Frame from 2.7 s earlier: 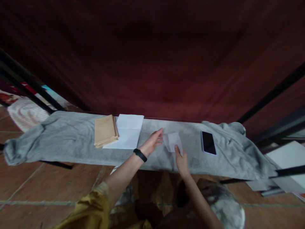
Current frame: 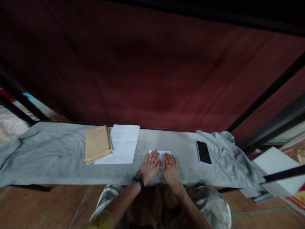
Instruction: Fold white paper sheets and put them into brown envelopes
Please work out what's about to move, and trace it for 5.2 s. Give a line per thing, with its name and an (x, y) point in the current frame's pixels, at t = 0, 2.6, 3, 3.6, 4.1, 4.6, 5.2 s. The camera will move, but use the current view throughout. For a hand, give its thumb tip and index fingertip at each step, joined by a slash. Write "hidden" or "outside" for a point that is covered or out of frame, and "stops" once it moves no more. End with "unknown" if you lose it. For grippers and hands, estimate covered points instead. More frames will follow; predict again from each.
left hand: (159, 163)/(159, 155) (157, 155)/(156, 151) (150, 158)/(150, 150) (161, 167)/(161, 158) (157, 167)/(158, 157) (158, 168)/(158, 157) (153, 162)/(152, 153)
right hand: (164, 163)/(163, 156) (160, 163)/(157, 158) unknown

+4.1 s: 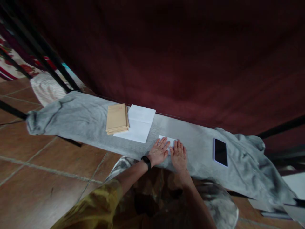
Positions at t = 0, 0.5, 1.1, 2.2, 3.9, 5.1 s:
folded white paper sheet: (169, 145) (171, 146) (168, 146) (170, 145) (177, 142) (174, 146)
left hand: (168, 152)/(170, 144) (168, 153)/(170, 144) (164, 147)/(164, 138) (166, 147)/(167, 138) (168, 138)/(166, 137) (175, 155)/(177, 145)
right hand: (172, 150)/(175, 142) (174, 151)/(180, 144) (173, 152)/(177, 144) (179, 159)/(178, 150) unknown

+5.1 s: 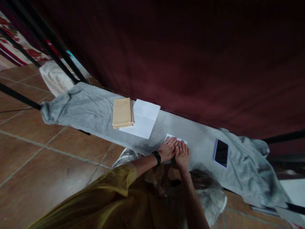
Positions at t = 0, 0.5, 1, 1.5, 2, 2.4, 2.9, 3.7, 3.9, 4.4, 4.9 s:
brown envelope: (122, 111) (122, 111) (122, 111) (118, 109) (114, 112) (110, 116) (142, 136) (154, 147) (156, 149) (161, 151) (159, 154)
left hand: (176, 152)/(179, 143) (171, 149)/(171, 138) (153, 133)/(152, 124) (121, 120)/(111, 115) unknown
right hand: (177, 149)/(177, 143) (177, 149)/(180, 142) (177, 149)/(180, 142) (177, 148)/(180, 142) (177, 149)/(180, 142) (177, 149)/(180, 143) (158, 148)/(157, 145) unknown

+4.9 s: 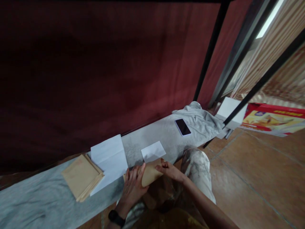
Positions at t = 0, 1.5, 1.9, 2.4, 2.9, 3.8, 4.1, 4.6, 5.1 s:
folded white paper sheet: (153, 152) (158, 158) (157, 157) (159, 156) hidden hidden hidden hidden hidden
brown envelope: (144, 175) (134, 177) (142, 170) (145, 169) (148, 163) (149, 148) (152, 143) stops
left hand: (144, 183)/(144, 164) (135, 186)/(128, 168) (142, 181)/(138, 162) (144, 180)/(140, 161) (146, 175)/(140, 159) (153, 159)/(150, 157) (151, 153)/(150, 147) (154, 145)/(153, 138) (157, 143)/(157, 136)
right hand: (157, 167)/(156, 172) (168, 153)/(167, 155) (157, 162)/(157, 165) (159, 161)/(160, 161) (160, 159)/(162, 159) (163, 156)/(163, 157) (166, 150)/(165, 149) (160, 157)/(156, 154) (160, 155)/(156, 154)

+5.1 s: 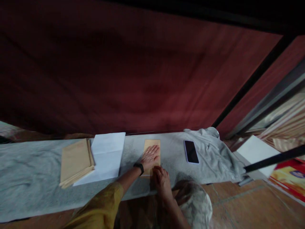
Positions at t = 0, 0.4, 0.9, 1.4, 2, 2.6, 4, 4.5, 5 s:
brown envelope: (152, 156) (151, 157) (151, 158) (151, 159) (150, 159) (150, 158) (152, 157) (160, 148) (159, 160)
left hand: (158, 157)/(160, 149) (155, 169)/(160, 160) (152, 181)/(157, 174) (151, 180)/(157, 174) (152, 182)/(156, 177) (150, 179)/(155, 174) (145, 172)/(144, 163) (158, 169)/(154, 159) (156, 175)/(151, 163)
right hand: (157, 174)/(152, 170) (159, 176)/(154, 175) (153, 161)/(152, 153) (154, 155)/(153, 147) (151, 163)/(148, 157) (157, 175)/(154, 170) (152, 182)/(154, 172) (161, 167)/(157, 172) unknown

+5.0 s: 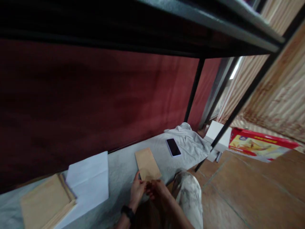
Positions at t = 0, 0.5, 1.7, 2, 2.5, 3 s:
left hand: (148, 181)/(141, 172) (150, 176)/(151, 168) (150, 181)/(155, 170) (148, 195)/(154, 180) (143, 185)/(141, 180) (147, 175)/(148, 175)

